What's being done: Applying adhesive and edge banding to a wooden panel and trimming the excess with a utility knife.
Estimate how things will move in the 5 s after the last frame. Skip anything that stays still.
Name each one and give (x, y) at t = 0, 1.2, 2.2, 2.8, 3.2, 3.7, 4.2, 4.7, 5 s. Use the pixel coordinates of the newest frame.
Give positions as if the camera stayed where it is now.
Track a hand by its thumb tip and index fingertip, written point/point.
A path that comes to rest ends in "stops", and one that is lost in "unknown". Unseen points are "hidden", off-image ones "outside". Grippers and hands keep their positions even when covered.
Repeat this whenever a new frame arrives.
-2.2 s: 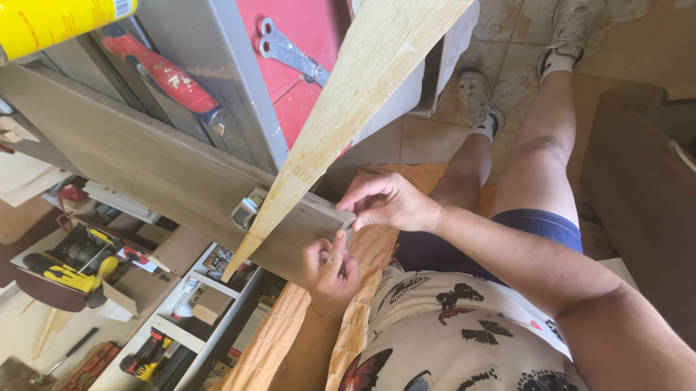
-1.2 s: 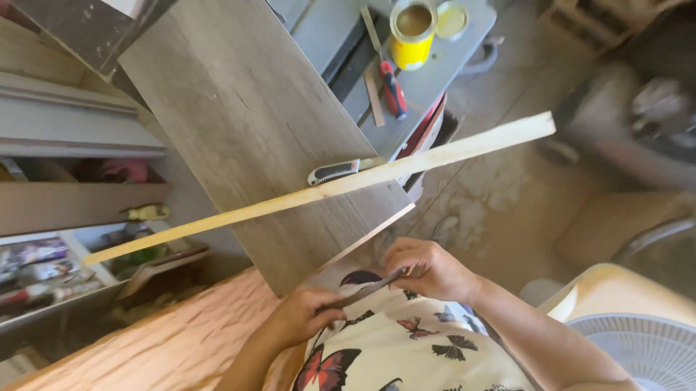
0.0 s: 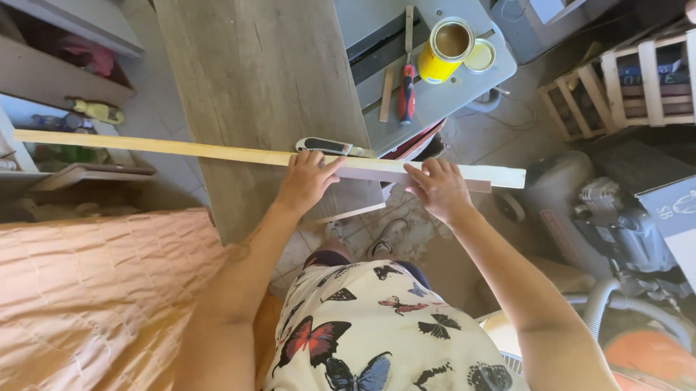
edge banding strip: (391, 176) (374, 168) (376, 169) (373, 168) (373, 166) (376, 168) (377, 171) (369, 170) (368, 171)
small flat glue applicator stick: (386, 95) (389, 47) (438, 44) (451, 23) outside outside (321, 165) (301, 178) (295, 176)
left hand: (338, 179)/(345, 159) (381, 70)/(373, 67) (420, 56)/(423, 47) (443, 43)/(444, 22) (447, 10)/(447, 1) outside (324, 177)/(318, 169) (305, 191)/(308, 186) (298, 188)/(299, 184)
right hand: (406, 188)/(403, 166) (381, 173)/(371, 167) (380, 177)/(371, 171) (381, 177)/(371, 170) (383, 174)/(375, 170) (392, 175)/(369, 169) (376, 179)/(356, 173) (356, 184)/(333, 169) (343, 186)/(318, 167)

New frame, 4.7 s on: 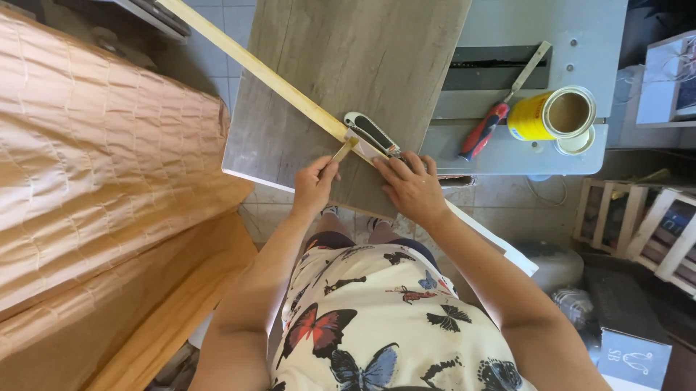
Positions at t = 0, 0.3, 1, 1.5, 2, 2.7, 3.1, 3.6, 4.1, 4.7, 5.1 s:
edge banding strip: (408, 182) (406, 182) (410, 184) (413, 184) (418, 188) (413, 186) (418, 193) stops
long pale wooden slat: (315, 113) (315, 113) (315, 113) (318, 114) (323, 118) (329, 120) (333, 129) stops
small flat glue applicator stick: (340, 153) (337, 147) (336, 148) (372, 170) (402, 192) (450, 233) (448, 235) (464, 247) (473, 252) (463, 252) (461, 247)
left hand: (336, 165)/(342, 162) (331, 158)/(334, 154) (332, 160)/(333, 147) (363, 185)/(366, 171) (387, 206)/(396, 191) (432, 244)/(447, 229) (432, 249)/(443, 233) (445, 258)/(460, 244) (451, 262)/(467, 252) (449, 260)/(460, 249) (447, 256)/(459, 243)
right hand: (386, 187)/(375, 160) (374, 181)/(362, 150) (396, 195)/(390, 173) (463, 232)/(462, 222) (487, 248)/(486, 245) (486, 259)/(485, 249) (498, 272)/(494, 255) stops

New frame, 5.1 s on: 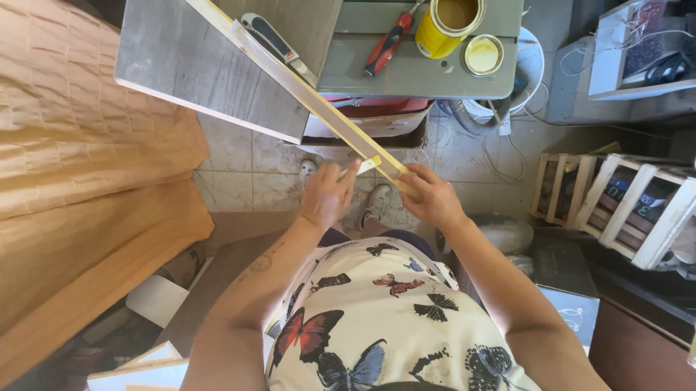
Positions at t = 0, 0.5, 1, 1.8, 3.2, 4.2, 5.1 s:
small flat glue applicator stick: (364, 166) (342, 146) (329, 141) (337, 147) (295, 102) (245, 61) (245, 59)
left hand: (350, 177)/(361, 161) (327, 160)/(335, 143) (323, 148)/(324, 147) (331, 155)/(329, 160) (288, 112)/(289, 117) (240, 74)/(242, 80) (238, 73)/(242, 76)

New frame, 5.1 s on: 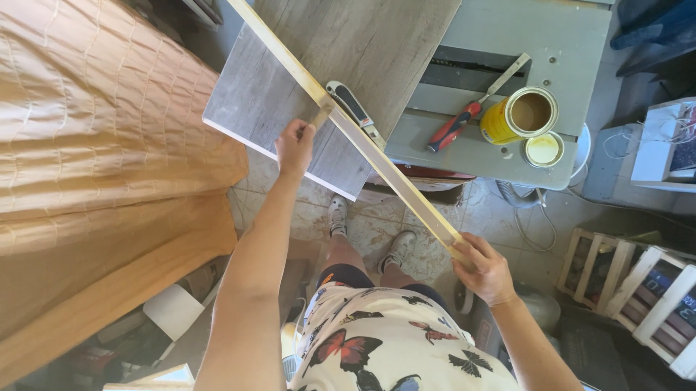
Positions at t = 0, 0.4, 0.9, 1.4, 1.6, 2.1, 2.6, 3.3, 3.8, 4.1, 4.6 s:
edge banding strip: (383, 166) (384, 166) (384, 168) (385, 166) (389, 167) (386, 164) (387, 164) (394, 154) (382, 133) (383, 130) (388, 124)
long pale wooden slat: (304, 78) (305, 78) (305, 78) (306, 76) (309, 76) (311, 76) (312, 76) (310, 71) (295, 56) (298, 54) (315, 46)
small flat glue applicator stick: (321, 117) (322, 113) (342, 133) (395, 194) (390, 186) (437, 235) (438, 240) (434, 249) (360, 196) (391, 156) (441, 139)
left hand: (313, 129)/(314, 131) (312, 126)/(317, 118) (333, 152)/(337, 137) (379, 206)/(390, 194) (376, 201)/(384, 186) (424, 246)/(434, 232) (424, 248)/(434, 235) (416, 254)/(430, 242) (347, 209)/(354, 205) (380, 153)/(383, 153) (532, 95)/(531, 100)
right hand: (454, 260)/(454, 246) (454, 259)/(456, 246) (455, 259)/(455, 245) (454, 257)/(455, 245) (456, 254)/(457, 243) (455, 256)/(457, 241) (455, 256)/(469, 240) (466, 242)/(479, 222) (458, 214)/(465, 191) (460, 213)/(483, 198) (524, 213)/(535, 211)

